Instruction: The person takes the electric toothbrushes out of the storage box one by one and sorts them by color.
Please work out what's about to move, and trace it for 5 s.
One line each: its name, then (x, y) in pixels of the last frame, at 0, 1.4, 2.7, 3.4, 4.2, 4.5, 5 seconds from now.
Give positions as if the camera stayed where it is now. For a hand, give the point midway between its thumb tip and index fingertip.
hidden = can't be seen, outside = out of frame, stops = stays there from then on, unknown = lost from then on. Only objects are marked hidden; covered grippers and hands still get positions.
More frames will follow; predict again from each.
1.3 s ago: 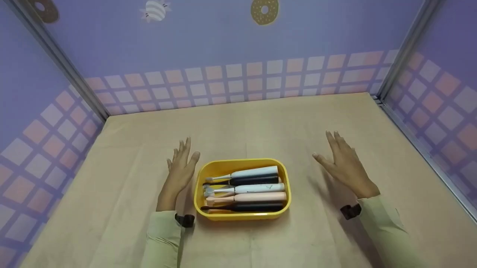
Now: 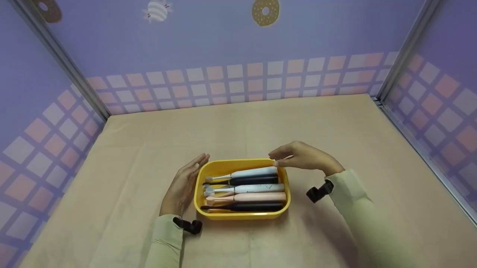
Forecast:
right hand: (269, 158) (243, 180) (237, 188) (243, 185) (244, 186) (248, 185) (249, 186)

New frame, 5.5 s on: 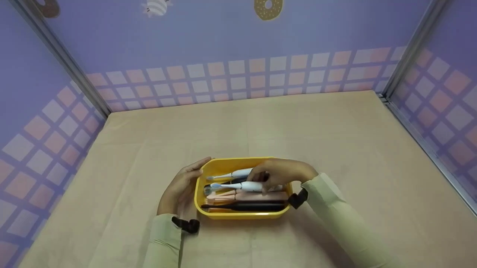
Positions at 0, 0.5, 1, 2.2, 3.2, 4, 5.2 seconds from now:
white electric toothbrush with blue bristles: (251, 186) (253, 179) (256, 169) (262, 145) (271, 127) (273, 128) (272, 132)
right hand: (252, 185) (254, 178) (255, 169) (259, 145) (268, 127) (270, 128) (269, 131)

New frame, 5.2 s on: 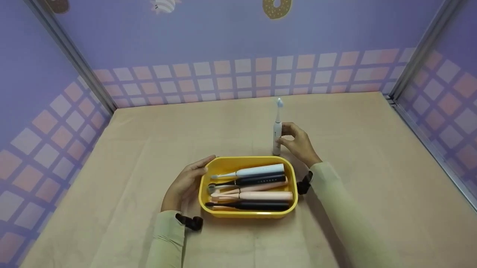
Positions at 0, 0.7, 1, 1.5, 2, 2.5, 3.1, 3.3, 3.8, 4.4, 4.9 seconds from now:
right hand: (274, 131) (274, 133) (274, 133) (276, 134) (281, 136) (277, 139) (265, 146) (261, 150) (256, 163) (257, 174) (260, 181)

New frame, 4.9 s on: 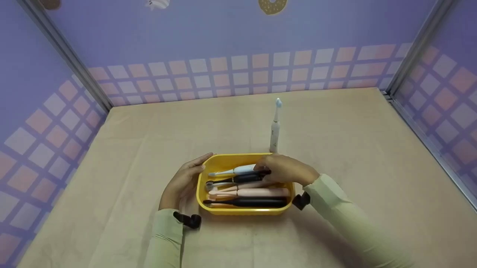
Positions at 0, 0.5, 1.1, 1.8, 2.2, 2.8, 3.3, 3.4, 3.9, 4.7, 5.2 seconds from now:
black electric toothbrush: (249, 178) (248, 178) (248, 178) (248, 181) (246, 180) (246, 176) (246, 176) (247, 175) (251, 166) (265, 146) (282, 130)
right hand: (257, 178) (256, 178) (258, 179) (261, 181) (259, 179) (258, 178) (258, 178) (258, 177) (263, 168) (273, 153) (286, 139)

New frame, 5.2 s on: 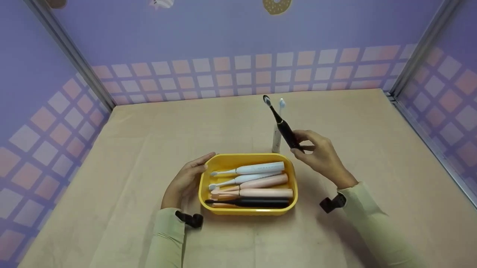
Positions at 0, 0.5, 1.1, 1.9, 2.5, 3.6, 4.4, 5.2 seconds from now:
black electric toothbrush: (285, 130) (304, 123) (318, 123) (339, 121) (348, 122) (350, 126) stops
right hand: (289, 140) (303, 132) (316, 131) (333, 128) (342, 129) (344, 133) (346, 130) (351, 123)

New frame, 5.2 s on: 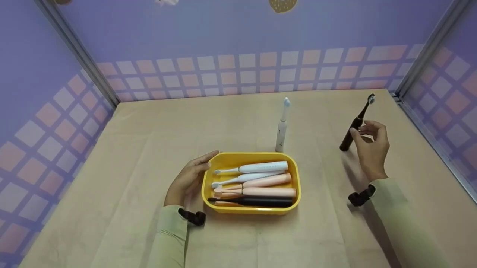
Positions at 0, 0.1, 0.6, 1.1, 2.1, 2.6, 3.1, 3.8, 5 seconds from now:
right hand: (356, 123) (355, 122) (338, 121) (314, 127) (271, 157) (260, 179) (257, 191) (259, 199) (255, 198)

